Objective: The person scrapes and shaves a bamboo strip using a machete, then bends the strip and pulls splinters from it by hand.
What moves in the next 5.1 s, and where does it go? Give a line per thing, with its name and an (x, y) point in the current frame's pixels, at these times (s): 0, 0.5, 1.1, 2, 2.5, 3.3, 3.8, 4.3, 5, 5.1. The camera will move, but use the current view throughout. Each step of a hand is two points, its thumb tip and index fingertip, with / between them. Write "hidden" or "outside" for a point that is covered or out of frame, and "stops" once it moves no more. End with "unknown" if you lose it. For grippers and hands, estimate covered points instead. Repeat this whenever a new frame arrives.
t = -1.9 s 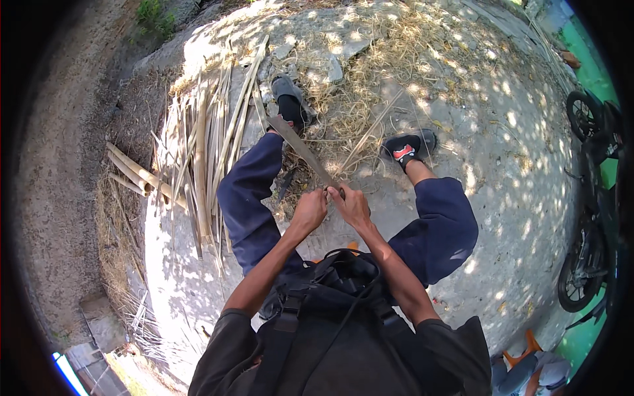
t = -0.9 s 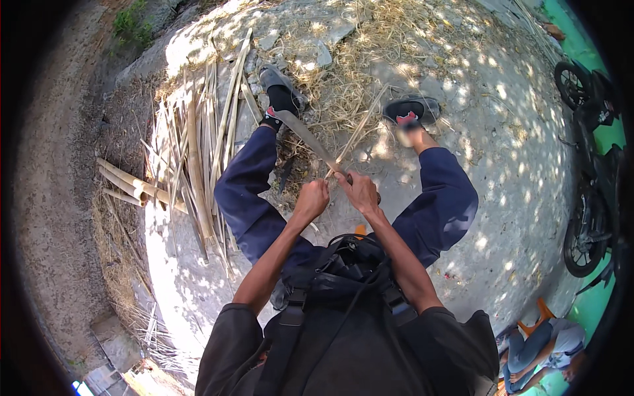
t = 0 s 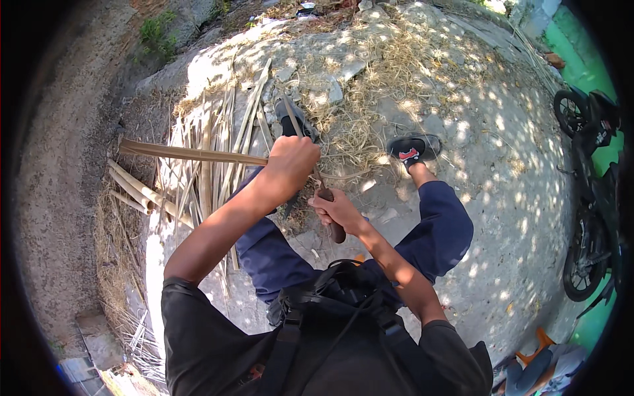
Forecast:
machete with wooden handle: (315, 170) (342, 127) (344, 124) (349, 126) (364, 140) (366, 139) (359, 135) (334, 138) (331, 149) (334, 146)
long thin bamboo strip: (253, 160) (282, 56) (277, 61) (302, 45) (326, 52) (340, 52) (313, 65) (271, 110) (273, 134) (274, 137)
left hand: (294, 170)/(298, 167) (314, 135)/(276, 114) (301, 61)/(322, 93) (319, 41)/(330, 81) (369, 70)/(366, 91) (364, 73)/(363, 105) (340, 69)/(344, 105) (298, 95)/(313, 129) (291, 111)/(303, 143) (291, 112)/(305, 143)
right hand: (310, 199)/(320, 206) (334, 164)/(340, 168) (336, 161)/(343, 170) (338, 156)/(344, 167) (353, 168)/(358, 178) (359, 166)/(369, 179) (348, 160)/(356, 173) (328, 176)/(337, 183) (328, 178)/(338, 185) (330, 178)/(342, 185)

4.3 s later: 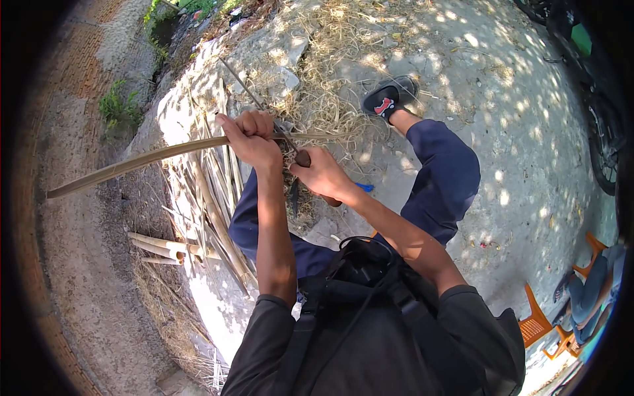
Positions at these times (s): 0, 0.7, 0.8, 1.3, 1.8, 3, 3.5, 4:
machete with wooden handle: (281, 133) (285, 143) (287, 139) (291, 174) (283, 159) (302, 183) (300, 172) (311, 163)
long thin bamboo strip: (198, 145) (213, 162) (215, 165) (252, 198) (272, 222) (307, 197) (315, 189) (318, 191)
left hand: (213, 119)/(246, 139) (218, 134)/(245, 155) (217, 136)/(247, 155) (230, 185)/(257, 188) (285, 218)/(282, 197) (308, 206)/(316, 213) (313, 202)/(320, 212) (318, 200)/(320, 211)
right hand: (291, 171)/(305, 172) (295, 171)/(309, 173) (297, 171)/(313, 172) (288, 194)/(307, 195) (299, 181)/(309, 176) (334, 197)/(334, 185) (337, 189)/(339, 181) (341, 184)/(343, 175)

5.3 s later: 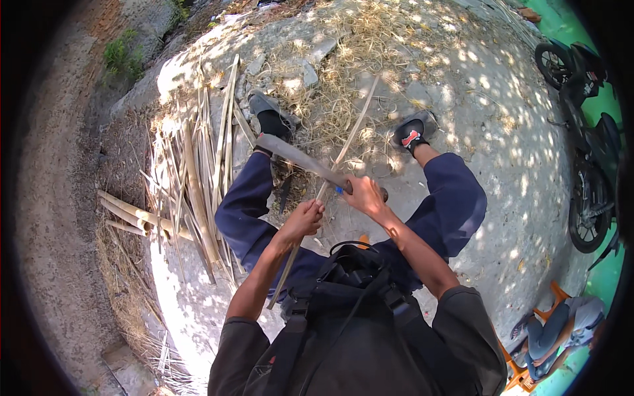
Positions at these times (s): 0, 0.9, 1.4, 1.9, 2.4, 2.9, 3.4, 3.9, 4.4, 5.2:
machete with wooden handle: (319, 169) (355, 187) (337, 191) (324, 199) (315, 188) (326, 187) (326, 194) (326, 195) (319, 193) (320, 184)
long thin bamboo strip: (324, 190) (332, 202) (330, 203) (328, 199) (322, 195) (319, 197) (325, 204) stops
left hand: (323, 201)/(323, 211) (322, 219)/(331, 229) (321, 223)/(324, 233) (321, 219)/(329, 227) (315, 213)/(325, 228) (310, 217)/(316, 229) (313, 226)/(315, 238) (317, 225)/(315, 235) (320, 217)/(322, 228) (322, 218)/(317, 230)
right hand: (345, 189)/(348, 181) (349, 205)/(354, 206) (358, 210)/(363, 202) (351, 219)/(356, 212) (346, 211)/(349, 202) (352, 212)/(356, 205) (350, 217)/(356, 210) (350, 217)/(356, 212) (345, 218)/(349, 209) (351, 200)/(354, 194)

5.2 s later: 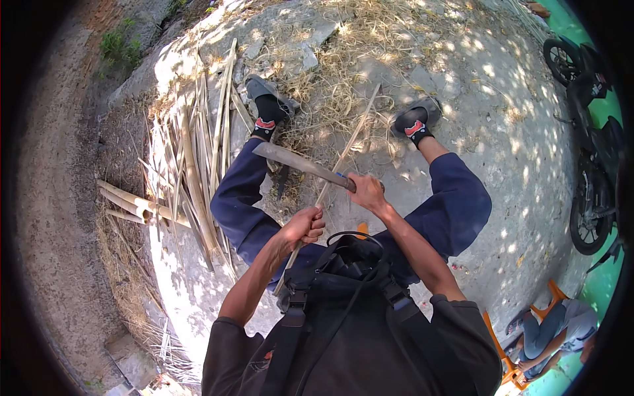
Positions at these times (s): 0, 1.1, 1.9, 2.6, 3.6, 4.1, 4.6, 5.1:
machete with wooden handle: (319, 170) (321, 167) (315, 170) (324, 165) (310, 172) (363, 127) (317, 170) (323, 171)
long thin bamboo strip: (325, 190) (323, 189) (321, 198) (319, 195) (314, 200) (290, 203) (309, 191) (318, 181)
left hand: (319, 206)/(314, 218) (316, 209)/(315, 221) (313, 218)/(311, 227) (310, 219)/(307, 225) (309, 219)/(307, 228) (273, 238)/(272, 251) (301, 217)/(302, 224) (322, 185)/(318, 191)
right hand: (351, 187)/(354, 181) (354, 191)/(354, 183) (346, 192)/(346, 186) (352, 192)/(352, 184) (344, 193)/(345, 186) (378, 163)/(381, 164) (347, 196)/(350, 191) (351, 198)/(353, 193)

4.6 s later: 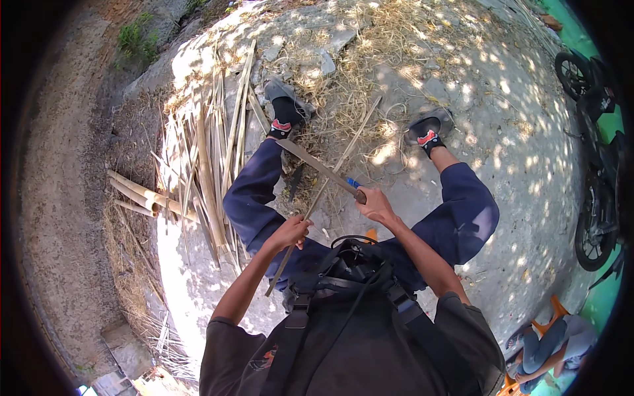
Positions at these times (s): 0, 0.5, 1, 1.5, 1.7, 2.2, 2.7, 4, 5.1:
machete with wooden handle: (329, 174) (335, 176) (329, 173) (328, 173) (351, 147) (331, 173) (320, 175) (342, 153) (338, 156)
long thin bamboo strip: (320, 194) (330, 186) (329, 196) (330, 200) (328, 202) (327, 197) (322, 198) (325, 200) (312, 205)
left hand: (311, 220)/(312, 227) (333, 189)/(329, 196) (330, 195)/(325, 204) (331, 200)/(324, 209) (328, 203)/(321, 212) (326, 202)/(320, 209) (323, 202)/(317, 205) (329, 204)/(322, 206) (315, 207)/(312, 208)
right hand: (357, 201)/(361, 196) (361, 204)/(364, 199) (355, 198)/(358, 190) (360, 194)/(361, 188) (374, 183)/(376, 177) (359, 196)/(362, 191) (348, 199)/(348, 193) (366, 190)/(366, 186) (360, 189)/(361, 186)

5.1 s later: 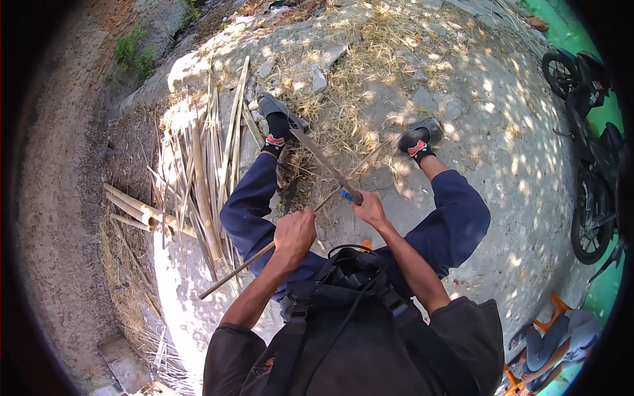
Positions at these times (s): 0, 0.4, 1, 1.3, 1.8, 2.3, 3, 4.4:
machete with wooden handle: (331, 168) (325, 171) (365, 182) (338, 171) (316, 156) (359, 173) (366, 166) (368, 162)
long thin bamboo strip: (307, 216) (298, 218) (282, 223) (270, 224) (227, 146) (285, 95) (358, 49) (318, 56)
left hand: (310, 218)/(307, 219) (303, 219)/(299, 222) (285, 224)/(281, 227) (276, 225)/(269, 229) (267, 148)/(261, 147) (335, 116)/(340, 115) (387, 140)/(364, 93) (352, 83)/(355, 116)
right hand: (353, 200)/(354, 197) (348, 204)/(350, 199) (363, 196)/(364, 194) (360, 202)/(361, 199) (329, 192)/(337, 190) (355, 197)/(360, 201) (362, 191)/(366, 197) (361, 189)/(365, 193)

